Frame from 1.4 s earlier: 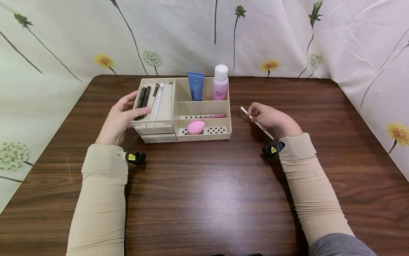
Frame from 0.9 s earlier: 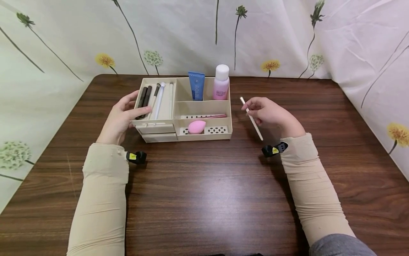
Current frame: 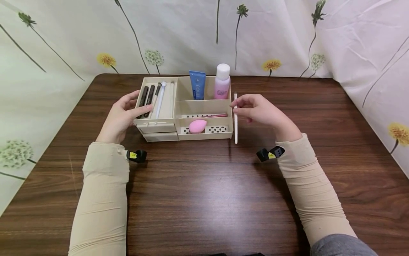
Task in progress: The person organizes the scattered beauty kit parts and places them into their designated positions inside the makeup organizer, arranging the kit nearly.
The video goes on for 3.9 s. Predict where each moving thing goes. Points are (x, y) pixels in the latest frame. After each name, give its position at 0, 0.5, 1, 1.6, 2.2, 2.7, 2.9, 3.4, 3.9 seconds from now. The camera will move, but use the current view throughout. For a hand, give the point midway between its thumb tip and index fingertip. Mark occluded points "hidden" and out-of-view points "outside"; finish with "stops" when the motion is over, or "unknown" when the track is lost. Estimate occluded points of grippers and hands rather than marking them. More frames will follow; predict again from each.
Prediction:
thin white makeup brush: (236, 119) (221, 118) (205, 115) (181, 98) (167, 90) (165, 97) (165, 98) (164, 103) (168, 100)
left hand: (140, 98) (140, 98) (139, 97) (138, 97) (138, 96) (138, 96) (138, 96) (138, 96) (131, 91)
right hand: (224, 109) (212, 108) (195, 105) (171, 86) (156, 79) (156, 88) (155, 89) (157, 86) (177, 74)

